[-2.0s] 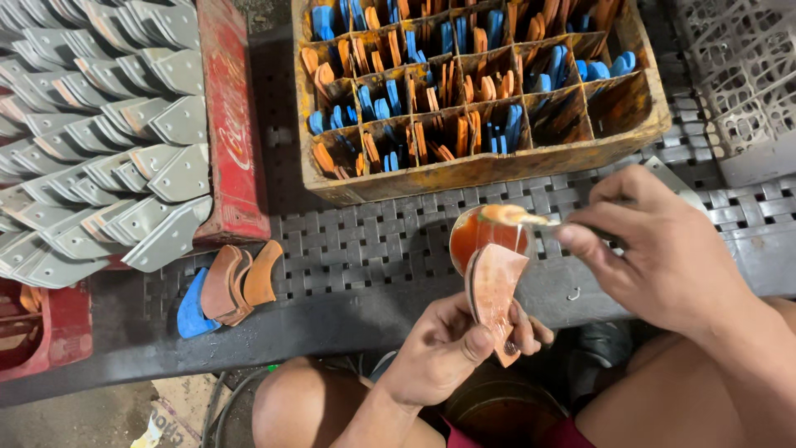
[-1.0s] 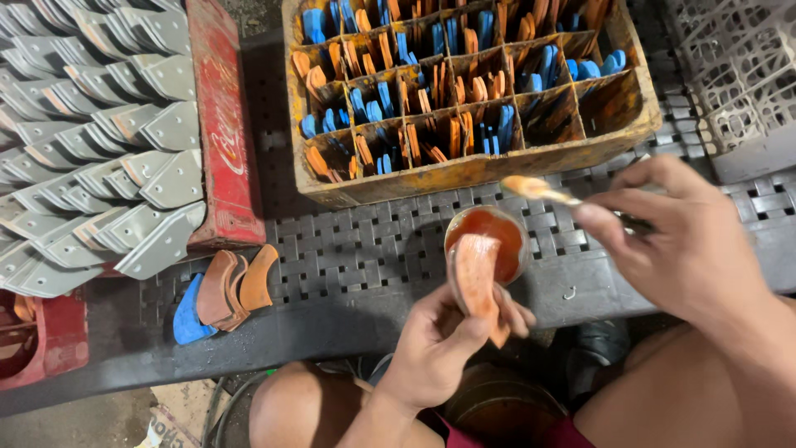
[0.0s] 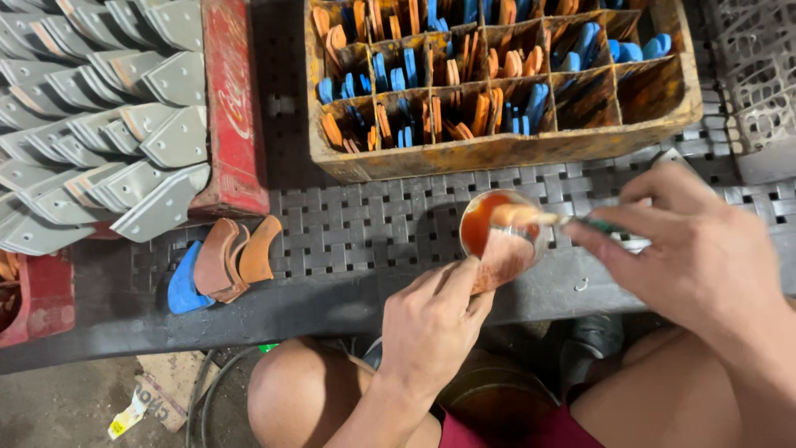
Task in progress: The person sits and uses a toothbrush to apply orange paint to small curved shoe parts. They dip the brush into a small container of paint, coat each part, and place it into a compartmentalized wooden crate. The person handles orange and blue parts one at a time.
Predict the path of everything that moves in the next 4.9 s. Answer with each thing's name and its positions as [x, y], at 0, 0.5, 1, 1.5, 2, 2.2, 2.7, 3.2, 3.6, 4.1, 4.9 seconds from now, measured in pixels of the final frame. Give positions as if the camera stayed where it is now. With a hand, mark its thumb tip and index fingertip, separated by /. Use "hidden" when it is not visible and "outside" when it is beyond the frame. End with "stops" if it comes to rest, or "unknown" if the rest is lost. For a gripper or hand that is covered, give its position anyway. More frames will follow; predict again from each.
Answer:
green and white toothbrush: [567, 221] [559, 262] [579, 236] [654, 203] [593, 268] [611, 272] [760, 224] [629, 44] [575, 79] [562, 65] [186, 304]
curved pinkish-brown shoe part: [502, 259] [502, 254] [480, 246] [474, 244] [456, 261] [459, 263] [519, 225] [579, 106] hidden hidden hidden
left hand: [489, 288]/[475, 261] [489, 291]/[476, 260] [483, 277]/[464, 256] [489, 281]/[477, 245] [474, 296]/[482, 260] [479, 295]/[489, 255] [536, 352]/[517, 239] [559, 357]/[559, 322] [562, 372]/[556, 336] [572, 382]/[560, 339] [517, 417]/[531, 387]
right hand: [576, 247]/[597, 225] [568, 271]/[586, 248] [573, 249]/[594, 219] [596, 270]/[606, 202] [514, 302]/[511, 253] [517, 295]/[518, 250] [597, 244]/[586, 220] [599, 104]/[601, 89] [566, 109]/[567, 97] [566, 93]/[576, 73] [214, 290]/[191, 277]

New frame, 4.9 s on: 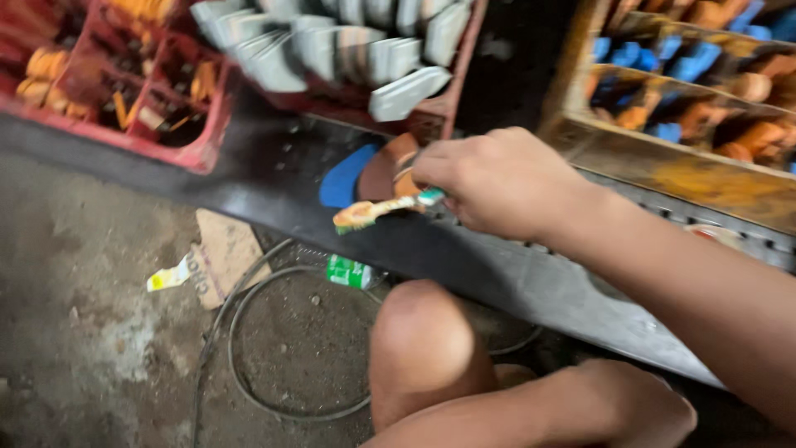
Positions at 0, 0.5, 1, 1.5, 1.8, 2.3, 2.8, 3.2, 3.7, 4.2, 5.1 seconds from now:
green and white toothbrush: [408, 203] [362, 183] outside outside outside outside outside outside [794, 311] [761, 332] outside
curved tan-brown shoe part: [379, 172] [369, 178] [757, 267] [744, 303] [723, 301] [767, 309] [757, 316] [647, 194] [655, 203] [663, 211] [691, 249]
left hand: outside/[669, 437] [648, 442]/[650, 423] [726, 291]/[768, 298] [774, 343]/[765, 335] [771, 325]/[763, 321] outside outside [717, 258]/[690, 216] [719, 267]/[698, 225] [725, 273]/[703, 234] [738, 290]/[727, 253]
right hand: [442, 202]/[426, 179] [399, 170]/[383, 153] [720, 260]/[686, 218] outside outside outside outside [791, 322]/outside outside [787, 355]/[784, 343] outside

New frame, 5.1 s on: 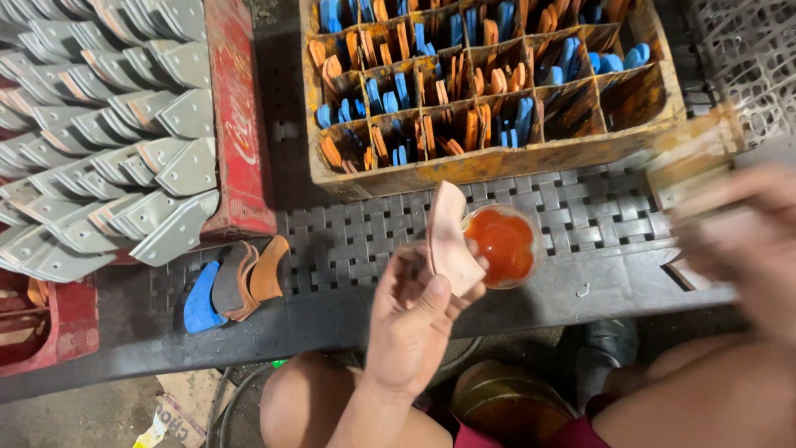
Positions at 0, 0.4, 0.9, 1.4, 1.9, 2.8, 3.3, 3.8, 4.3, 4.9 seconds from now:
green and white toothbrush: [709, 193] [550, 224] [605, 188] [679, 154] [545, 278] [602, 203] [632, 280] [593, 268] [566, 257] [575, 220]
curved tan-brown shoe part: [449, 241] [483, 260] [491, 262] [495, 266] [489, 253] [499, 260] [505, 273] [504, 261] [489, 277] [501, 288]
left hand: [440, 282]/[436, 250] [466, 296]/[469, 264] [467, 310]/[470, 268] [485, 312]/[479, 270] [489, 298]/[459, 249] [487, 302]/[463, 256] [476, 307]/[473, 254] [507, 314]/[487, 246] [476, 297]/[511, 283] [491, 317]/[530, 297]
right hand: [663, 226]/[655, 211] [564, 244]/[567, 227] [613, 208]/[632, 186] [676, 175]/[707, 157] [555, 291]/[567, 268] [604, 231]/[621, 205] [595, 290]/[584, 228] [542, 302]/[549, 268] [579, 270]/[562, 252] [576, 244]/[587, 232]

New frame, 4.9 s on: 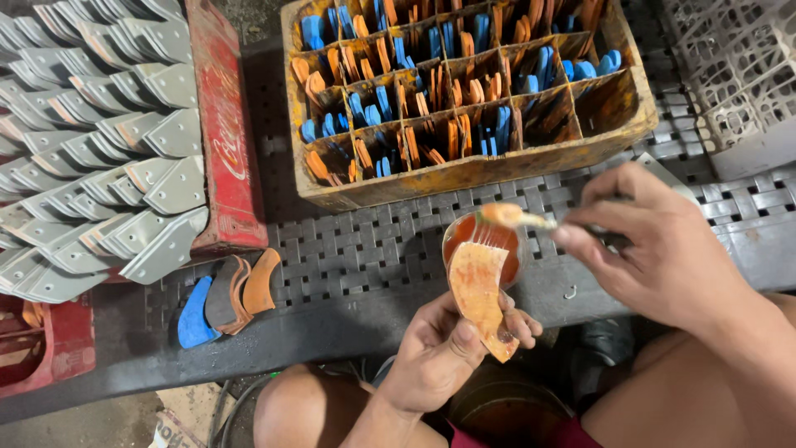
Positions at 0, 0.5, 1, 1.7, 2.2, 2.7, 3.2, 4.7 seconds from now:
green and white toothbrush: [552, 227] [545, 241] [526, 264] [563, 223] [541, 251] [537, 258] [549, 224] [528, 279]
curved tan-brown shoe part: [479, 296] [472, 296] [470, 258] [470, 261] [479, 267] [479, 265] [481, 266] [415, 270]
left hand: [469, 325]/[508, 304] [466, 323]/[503, 297] [470, 292]/[445, 261] [463, 293]/[444, 260] [469, 303]/[454, 266] [473, 301]/[453, 266] [474, 304]/[452, 268] [421, 292]/[441, 254]
right hand: [553, 250]/[565, 237] [550, 257]/[558, 248] [538, 278]/[553, 256] [555, 250]/[573, 229] [550, 263]/[576, 240] [541, 270]/[556, 246] [557, 246]/[576, 225] [464, 311]/[464, 273]

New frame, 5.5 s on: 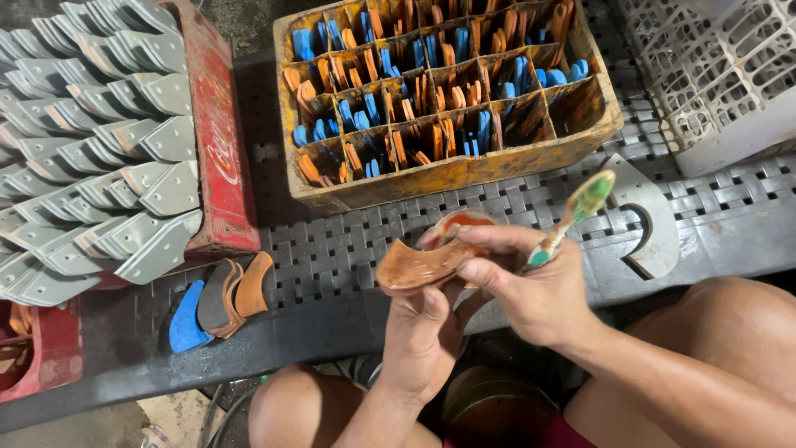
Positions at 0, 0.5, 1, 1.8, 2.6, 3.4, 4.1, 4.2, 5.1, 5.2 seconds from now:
green and white toothbrush: [556, 236] [636, 36] [515, 89] [514, 82] [216, 331] [185, 309] [499, 291] [528, 272] [547, 238] [554, 227]
curved tan-brown shoe part: [425, 268] [541, 109] [537, 124] [532, 124] hidden hidden hidden hidden [525, 126] [525, 126]
curved gray and brown shoe part: [214, 299] [214, 299] [214, 299] [214, 299] [214, 299] [208, 316] [462, 332] [467, 303] [488, 274] [494, 271]
left hand: [428, 295]/[439, 237] [506, 324]/[515, 307] [512, 331]/[517, 318] [519, 345]/[519, 330] [469, 440]/[476, 419] [435, 430]/[444, 422] [412, 336]/[439, 325] [432, 324]/[447, 320] [498, 320]/[468, 290] [486, 315]/[471, 287]
right hand: [470, 268]/[465, 235] [571, 89]/[570, 72] [536, 123]/[535, 111] [537, 104]/[534, 82] [248, 312]/[222, 307] [208, 302]/[198, 295] [473, 307]/[444, 282] [497, 296]/[479, 266] [488, 267]/[483, 230] [500, 255]/[487, 224]

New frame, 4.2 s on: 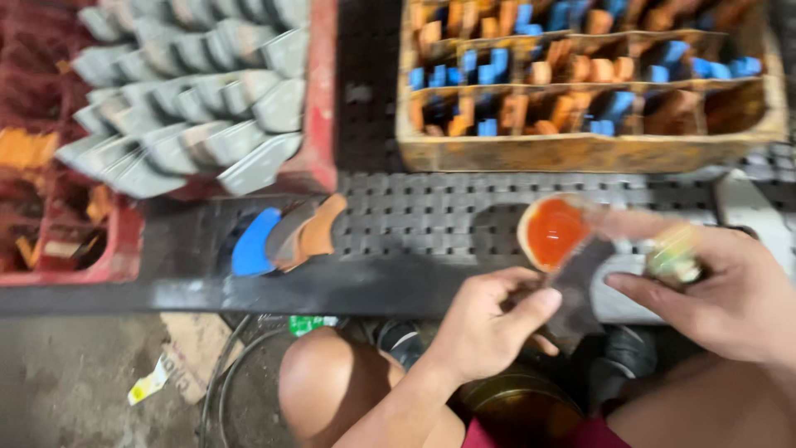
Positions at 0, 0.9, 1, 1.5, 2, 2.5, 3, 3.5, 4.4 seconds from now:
green and white toothbrush: [678, 261] [691, 233] [707, 221] [654, 215] [602, 239] [594, 282] [605, 267] [591, 327] [649, 293]
curved gray and brown shoe part: [577, 284] [594, 260] [610, 257] [514, 204] [486, 197] [485, 203] [487, 204] stops
left hand: [553, 295]/[561, 295] [623, 306]/[591, 269] [619, 297]/[603, 266] [539, 249]/[516, 224] [516, 233]/[497, 211] [521, 237]/[495, 208] [521, 237]/[498, 209] [521, 239]/[498, 210] [522, 232]/[499, 202]
right hand: [626, 281]/[614, 245] [618, 251]/[608, 212] [639, 239]/[617, 206] [657, 233]/[682, 219] [611, 252]/[613, 225] [614, 301]/[610, 284] [629, 284]/[633, 265] [607, 321]/[601, 311] [677, 293]/[666, 293]

